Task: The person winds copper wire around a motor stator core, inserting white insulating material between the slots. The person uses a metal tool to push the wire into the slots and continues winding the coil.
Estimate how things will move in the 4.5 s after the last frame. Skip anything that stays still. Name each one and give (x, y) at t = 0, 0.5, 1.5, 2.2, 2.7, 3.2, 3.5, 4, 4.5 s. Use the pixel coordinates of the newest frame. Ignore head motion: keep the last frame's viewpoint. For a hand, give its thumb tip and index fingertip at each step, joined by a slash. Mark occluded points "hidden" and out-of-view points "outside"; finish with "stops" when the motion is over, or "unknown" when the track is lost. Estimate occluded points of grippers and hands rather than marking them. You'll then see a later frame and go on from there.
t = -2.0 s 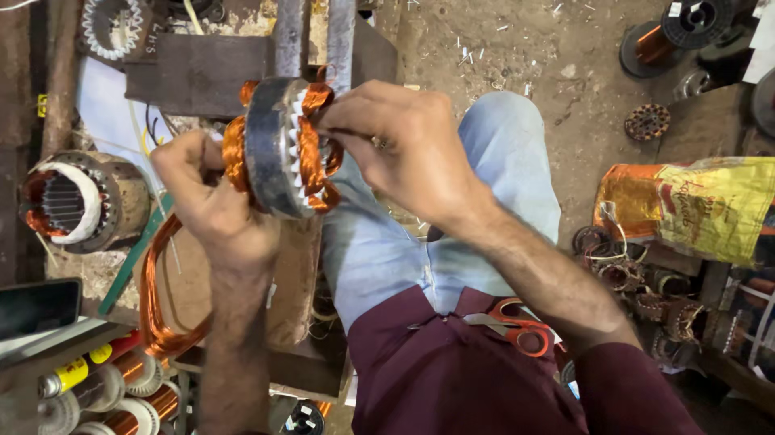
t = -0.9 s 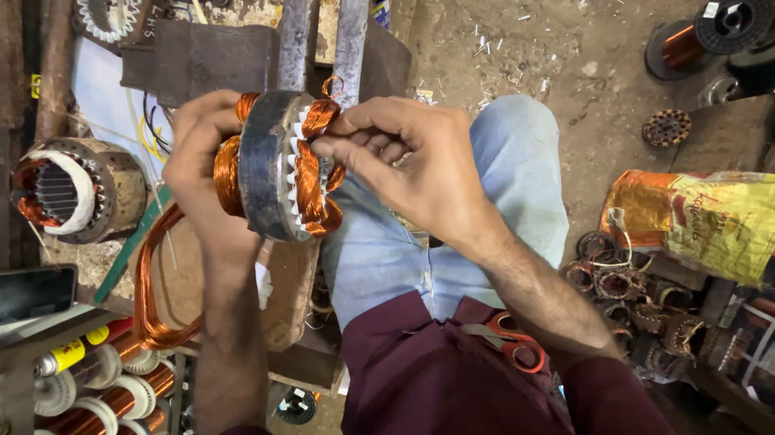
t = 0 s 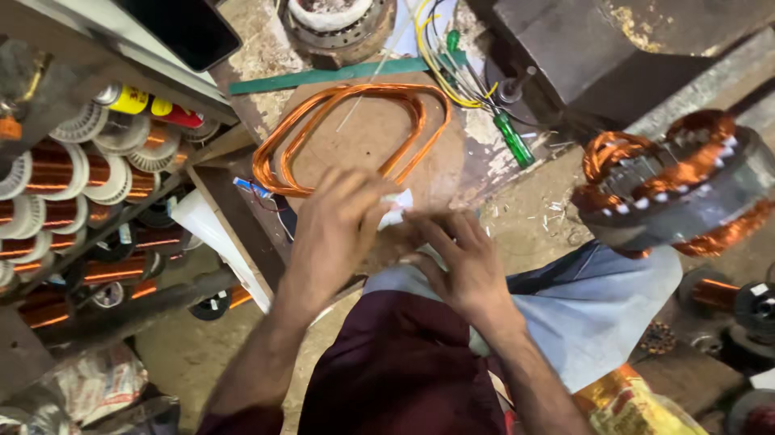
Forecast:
stator core with copper windings: (678, 187) (678, 187) (678, 187) (678, 187) (659, 206) (655, 198) (680, 200) (661, 213) (730, 234)
small white insulating paper strip: (394, 208) (434, 218) (564, 303) (761, 253) (733, 229) hidden hidden hidden hidden
metal vise handle: hidden hidden outside outside outside outside outside outside (657, 226)
left hand: (386, 205)/(395, 189) (414, 240)/(413, 210) (543, 289)/(568, 287) (660, 171)/(692, 120) (674, 199)/(697, 156) (674, 200)/(685, 161) (679, 209)/(725, 150) (669, 209)/(711, 165) (661, 282)/(676, 171)
right hand: (411, 260)/(415, 220) (456, 235)/(457, 226) (564, 312)/(580, 300) (737, 283)/outside (734, 252)/(748, 232) (720, 225)/(725, 221) (623, 289)/(639, 258) outside (671, 217)/(639, 211)

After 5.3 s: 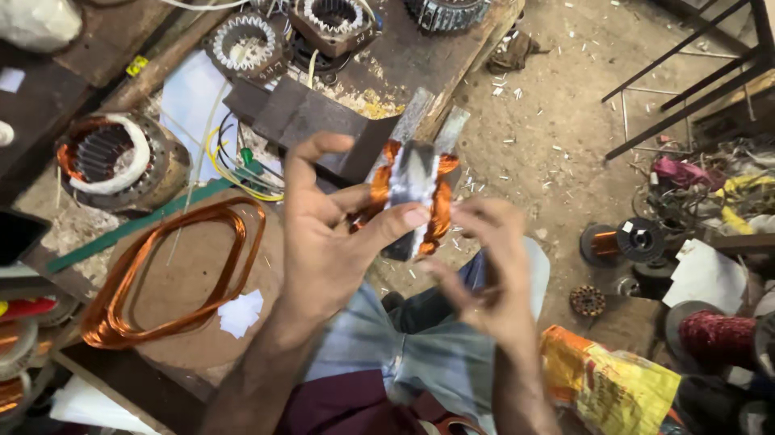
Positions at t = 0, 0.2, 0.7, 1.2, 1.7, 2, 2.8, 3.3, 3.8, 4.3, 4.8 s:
stator core with copper windings: (412, 199) (413, 200) (404, 197) (404, 184) (405, 176) (403, 173) (401, 168) (403, 170) (387, 182) (414, 195) (428, 198)
left hand: (412, 210)/(351, 142) (397, 228)/(354, 154) (351, 229)/(312, 151) (354, 226)/(299, 184) (354, 220)/(318, 209) (354, 218)/(319, 204) (355, 217)/(385, 176) (349, 224)/(392, 178) (385, 239)/(381, 190) (392, 250)/(411, 212) (393, 245)/(374, 212)
right hand: (428, 266)/(455, 218) (398, 265)/(427, 222) (408, 252)/(428, 223) (433, 226)/(438, 216) (413, 243)/(439, 225) (440, 233)/(440, 230) (436, 220)/(438, 220) (578, 286)/(588, 274) (393, 239)/(413, 209) (426, 243)/(426, 237) (418, 243)/(431, 217)

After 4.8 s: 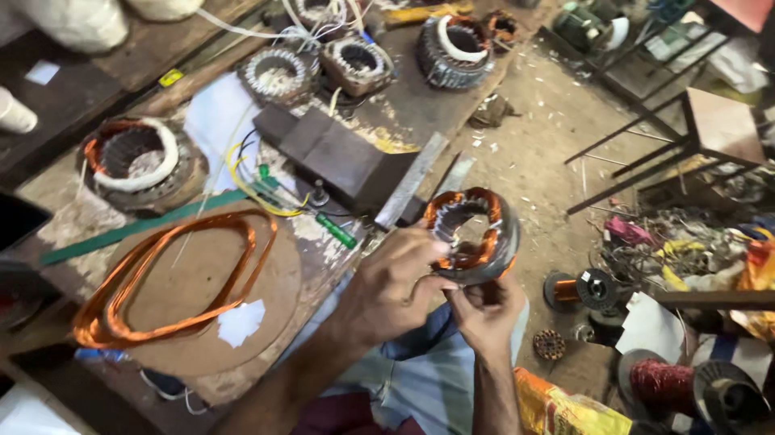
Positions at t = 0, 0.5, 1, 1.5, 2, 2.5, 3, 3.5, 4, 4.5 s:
stator core with copper windings: (472, 236) (450, 207) (448, 194) (413, 175) (401, 178) (430, 208) (439, 210) stops
left hand: (450, 276)/(443, 245) (426, 246)/(380, 239) (403, 235)/(384, 200) (375, 193)/(363, 179) (401, 199)/(366, 144) (355, 279)/(336, 254) (440, 277)/(454, 266) (453, 267)/(470, 262) stops
right hand: (452, 276)/(467, 253) (439, 261)/(459, 253) (453, 248)/(466, 234) (425, 231)/(454, 197) (438, 231)/(460, 211) (461, 275)/(438, 224) (456, 288)/(461, 272) (478, 271)/(485, 258) (481, 266)/(489, 259) (480, 287)/(488, 272)

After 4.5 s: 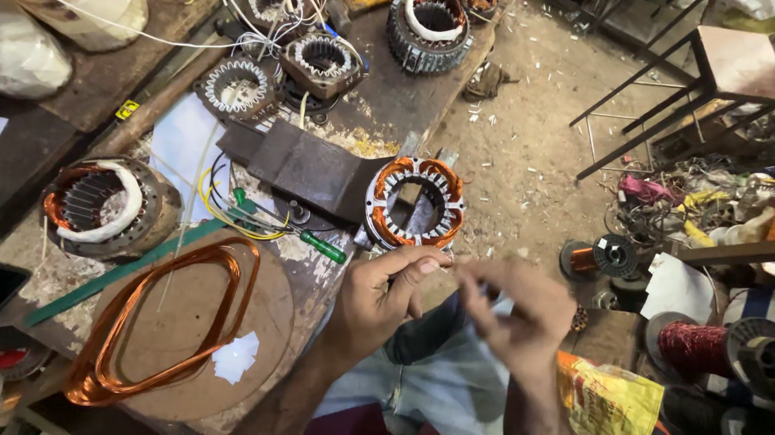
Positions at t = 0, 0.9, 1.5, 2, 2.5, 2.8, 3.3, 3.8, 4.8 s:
stator core with copper windings: (415, 205) (415, 205) (415, 210) (416, 233) (360, 271) (361, 267) (371, 268) (381, 254) (372, 265)
metal vise handle: hidden hidden hidden hidden (455, 240) (449, 237) (441, 245) (428, 255) (421, 280)
left hand: (428, 268)/(445, 263) (437, 286)/(447, 259) (432, 281)/(446, 260) (354, 244)/(342, 210) (331, 246)/(302, 222) (354, 239)/(313, 231) (393, 257)/(337, 260) (397, 256)/(344, 257) (379, 261)/(346, 227)
right hand: (458, 284)/(462, 268) (461, 275)/(465, 264) (452, 266)/(434, 226) (447, 273)/(428, 255) (416, 256)/(461, 197) (412, 255)/(434, 207) (405, 253)/(405, 238) (414, 260)/(404, 288) (413, 301)/(395, 322)

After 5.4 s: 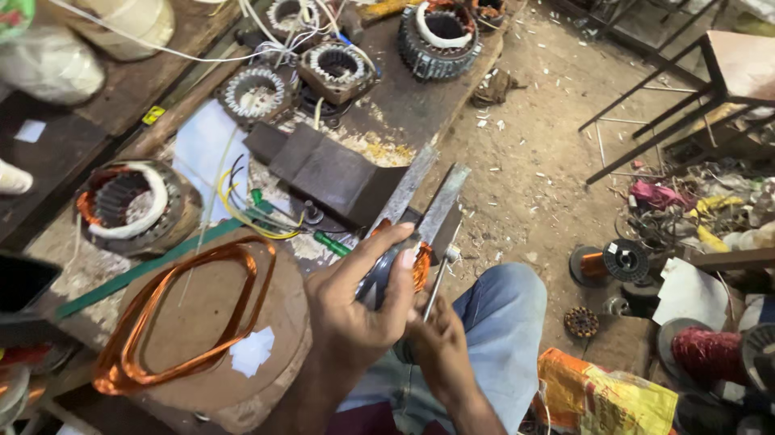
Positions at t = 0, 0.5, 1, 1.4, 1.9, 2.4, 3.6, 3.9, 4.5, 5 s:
stator core with copper windings: (395, 268) (393, 271) (404, 282) (402, 266) (403, 255) (403, 255) (383, 262) (383, 262) (390, 252) (389, 242)
green-handled screwdriver: (328, 242) (328, 242) (328, 242) (328, 242) (328, 242) (316, 239) (461, 272) (466, 268) (480, 285) (450, 269)
metal vise handle: (436, 288) (463, 231) stops
left hand: (405, 259)/(408, 228) (421, 247)/(421, 215) (413, 251)/(413, 210) (377, 264)/(351, 204) (216, 242)/(213, 228) (332, 360)/(280, 279) (396, 336)/(335, 233) (398, 329)/(359, 234) (401, 329)/(353, 216) (351, 221)/(351, 223)
right hand: (413, 310)/(420, 283) (465, 260)/(477, 234) (498, 151)/(494, 143) (417, 205)/(406, 205) (437, 287)/(433, 275) (335, 278)/(329, 267) (494, 311)/(482, 295) (520, 309)/(489, 286) (501, 319)/(456, 278) (487, 302)/(457, 277)

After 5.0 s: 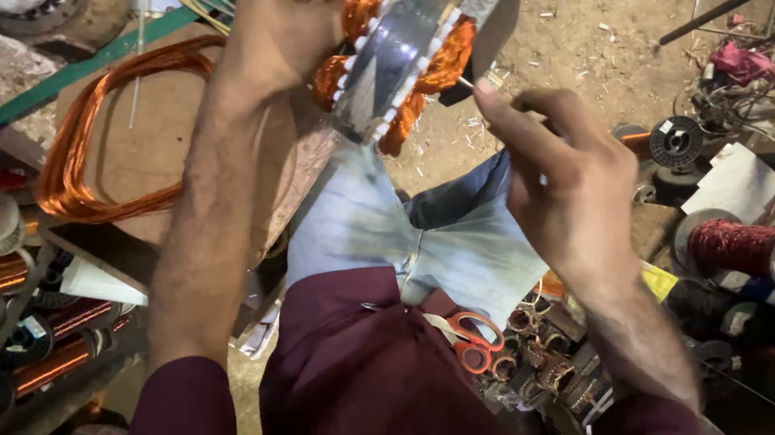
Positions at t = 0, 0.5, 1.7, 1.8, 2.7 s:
stator core with copper windings: (394, 70) (388, 68) (393, 45) stops
green-handled screwdriver: (475, 89) (448, 136) (381, 136) (356, 126) (70, 34)
copper wire coil: (121, 130) (121, 130) (148, 153) (156, 153) (230, 232)
left hand: (341, 24)/(341, 26) (392, 47)/outside (65, 88)/(42, 58) (58, 93)/(45, 60) (124, 217)/(86, 169)
right hand: (517, 142)/(485, 95) (494, 181)/(467, 145) (408, 164)/(405, 152) (368, 142)/(366, 115) (281, 235)/(274, 205)

